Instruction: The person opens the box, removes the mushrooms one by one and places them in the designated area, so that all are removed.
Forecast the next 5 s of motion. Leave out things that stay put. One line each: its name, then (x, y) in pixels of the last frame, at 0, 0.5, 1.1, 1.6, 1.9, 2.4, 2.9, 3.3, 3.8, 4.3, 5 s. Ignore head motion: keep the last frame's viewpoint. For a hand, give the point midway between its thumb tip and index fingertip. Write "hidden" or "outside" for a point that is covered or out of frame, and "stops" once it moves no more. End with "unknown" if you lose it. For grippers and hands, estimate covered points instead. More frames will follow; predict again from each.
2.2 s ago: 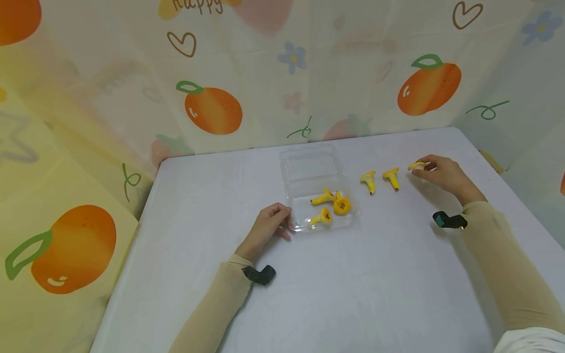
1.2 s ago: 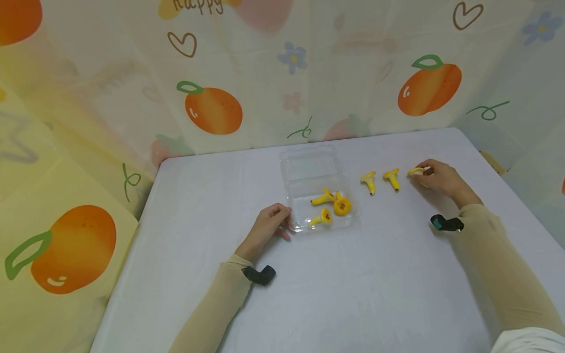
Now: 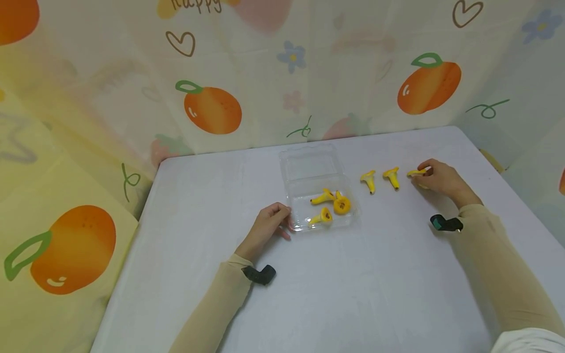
right hand: (410, 174) (412, 174) (413, 173) (413, 174) (413, 174) (412, 169) (406, 157) (401, 149) (388, 143) (375, 140) (359, 141)

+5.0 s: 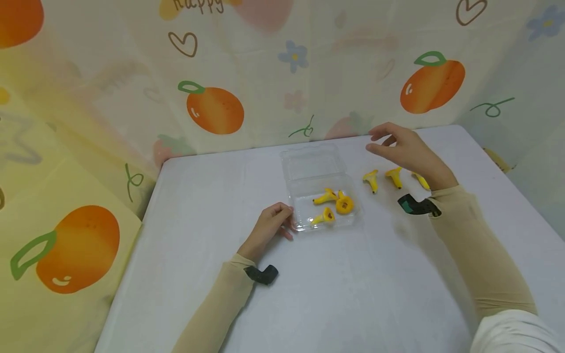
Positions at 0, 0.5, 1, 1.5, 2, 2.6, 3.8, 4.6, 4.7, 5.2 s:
right hand: (362, 140) (351, 143) (340, 154) (330, 166) (324, 177) (319, 185) (312, 197) (317, 200) (317, 200) (314, 197)

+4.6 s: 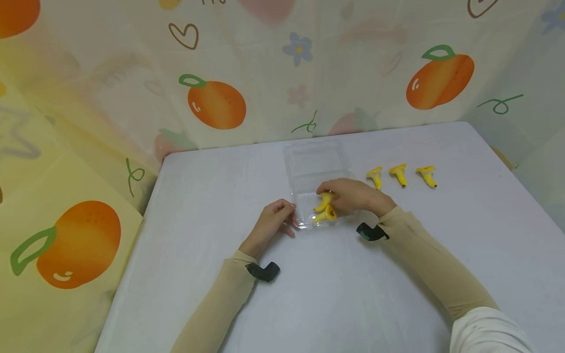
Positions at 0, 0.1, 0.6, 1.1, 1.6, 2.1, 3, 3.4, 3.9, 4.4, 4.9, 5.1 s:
pale yellow mushroom with curved stem: (325, 201) (324, 201) (321, 200) (320, 199) (323, 195) (325, 191) (332, 186) (337, 181) (346, 175) (356, 173) (367, 172) (372, 174)
right hand: (320, 197) (320, 197) (317, 194) (316, 193) (318, 185) (319, 181) (325, 175) (331, 169) (339, 164) (349, 162) (361, 162) (366, 163)

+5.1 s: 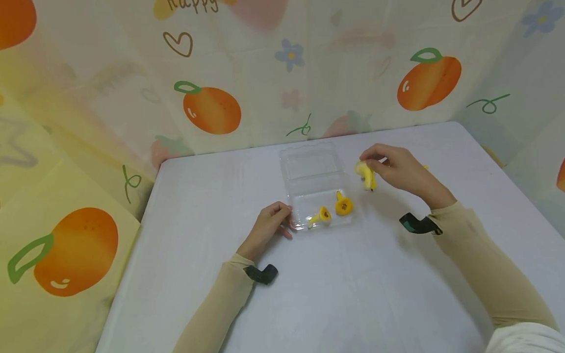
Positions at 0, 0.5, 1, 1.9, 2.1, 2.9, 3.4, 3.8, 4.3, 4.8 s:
pale yellow mushroom with curved stem: (365, 174) (371, 177) (373, 181) (374, 189) (374, 193) (378, 202) (379, 201) (381, 200) (381, 200) (385, 204)
right hand: (359, 163) (365, 167) (367, 172) (368, 180) (368, 182) (372, 191) (373, 191) (373, 191) (375, 191) (378, 193)

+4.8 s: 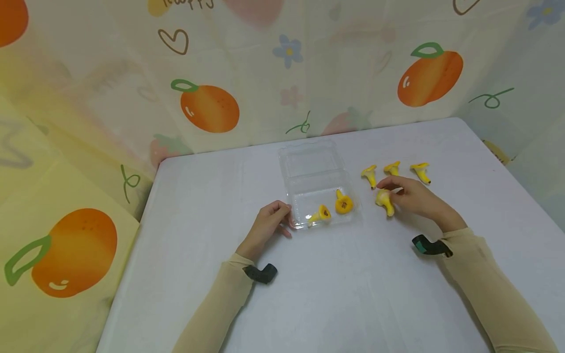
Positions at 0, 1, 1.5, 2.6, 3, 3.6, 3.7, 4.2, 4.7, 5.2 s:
right hand: (378, 191) (377, 195) (370, 196) (368, 184) (360, 175) (347, 171) (345, 171) (337, 179) (331, 187) (331, 193)

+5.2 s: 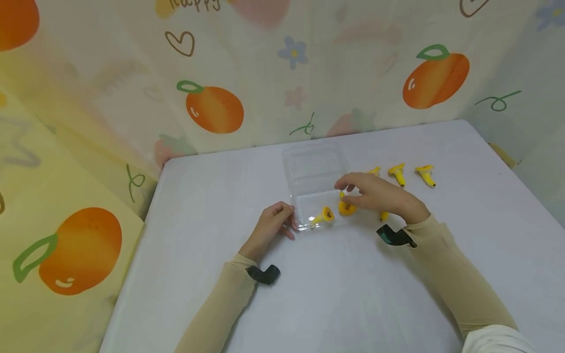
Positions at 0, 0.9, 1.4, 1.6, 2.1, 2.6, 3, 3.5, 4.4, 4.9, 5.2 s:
orange-yellow mushroom with wide cap: (347, 207) (345, 208) (344, 210) (344, 211) (342, 209) (338, 208) (333, 202) (334, 201) (333, 205) stops
right hand: (335, 195) (335, 200) (335, 201) (335, 203) (334, 203) (332, 204) (329, 201) (330, 200) (330, 206) stops

